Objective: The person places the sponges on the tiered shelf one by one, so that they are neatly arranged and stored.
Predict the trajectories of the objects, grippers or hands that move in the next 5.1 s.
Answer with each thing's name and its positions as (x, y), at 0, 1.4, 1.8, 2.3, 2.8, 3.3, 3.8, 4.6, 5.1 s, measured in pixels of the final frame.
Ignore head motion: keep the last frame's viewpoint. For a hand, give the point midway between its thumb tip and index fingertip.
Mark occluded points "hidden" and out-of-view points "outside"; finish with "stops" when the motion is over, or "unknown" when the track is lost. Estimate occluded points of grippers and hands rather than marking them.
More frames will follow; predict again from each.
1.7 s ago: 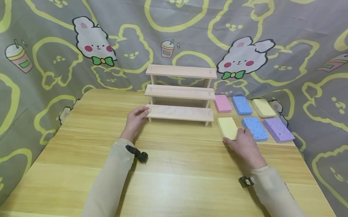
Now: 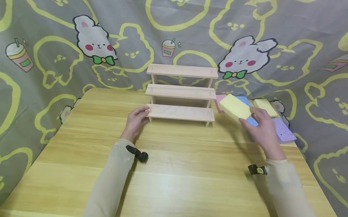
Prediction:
yellow sponge: (235, 107) (222, 94) (216, 92) (207, 88) (200, 84) (194, 74) (187, 70) (177, 63) (176, 65)
right hand: (247, 113) (235, 98) (229, 95) (220, 89) (213, 83) (207, 73) (199, 68) (189, 60) (186, 62)

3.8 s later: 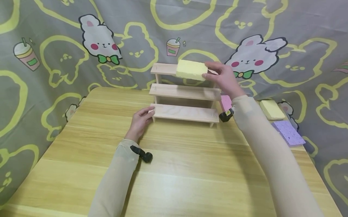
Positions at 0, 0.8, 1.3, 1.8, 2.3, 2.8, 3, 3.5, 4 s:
yellow sponge: (192, 69) (182, 63) stops
right hand: (204, 68) (194, 59) (191, 61) (197, 59) (215, 72) (231, 86) (235, 90) (249, 105) (264, 122)

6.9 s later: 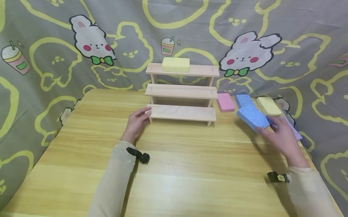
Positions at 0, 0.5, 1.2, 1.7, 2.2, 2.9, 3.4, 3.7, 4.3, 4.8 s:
blue sponge: (253, 117) (249, 110) (241, 102) (235, 98) (224, 90) (215, 80) (211, 72) (209, 69) (206, 66) (206, 66)
right hand: (265, 122) (261, 115) (254, 106) (249, 101) (239, 92) (228, 79) (223, 71) (221, 67) (219, 62) (217, 61)

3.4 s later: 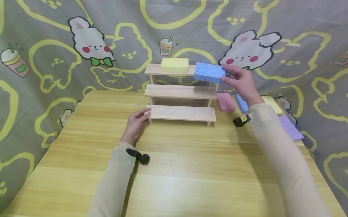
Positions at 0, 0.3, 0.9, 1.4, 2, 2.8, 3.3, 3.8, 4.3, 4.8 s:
blue sponge: (210, 72) (207, 69) (205, 66) stops
right hand: (222, 70) (220, 67) (218, 62) (216, 61) (223, 66) (233, 79) (239, 93) (238, 102) (234, 103) (229, 105)

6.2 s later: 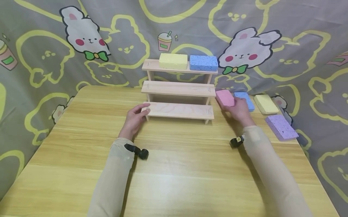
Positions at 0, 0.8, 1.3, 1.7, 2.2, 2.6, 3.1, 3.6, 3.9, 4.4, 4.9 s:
pink sponge: (226, 98) (230, 99) (236, 100) (237, 99) (239, 98) (240, 96) (238, 95) (232, 94) (227, 94) (220, 93) (214, 91)
right hand: (229, 104) (237, 104) (244, 104) (246, 105) (249, 103) (252, 102) (249, 101) (243, 98) (240, 98) (233, 95) (225, 93)

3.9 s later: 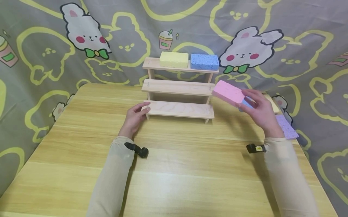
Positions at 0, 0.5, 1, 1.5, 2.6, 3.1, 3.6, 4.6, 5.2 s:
pink sponge: (228, 93) (221, 92) (215, 91) (207, 89) (194, 88) (188, 88) (184, 86) (170, 84) (171, 85)
right hand: (241, 97) (234, 95) (226, 93) (219, 91) (205, 88) (199, 88) (194, 87) (179, 83) (186, 81)

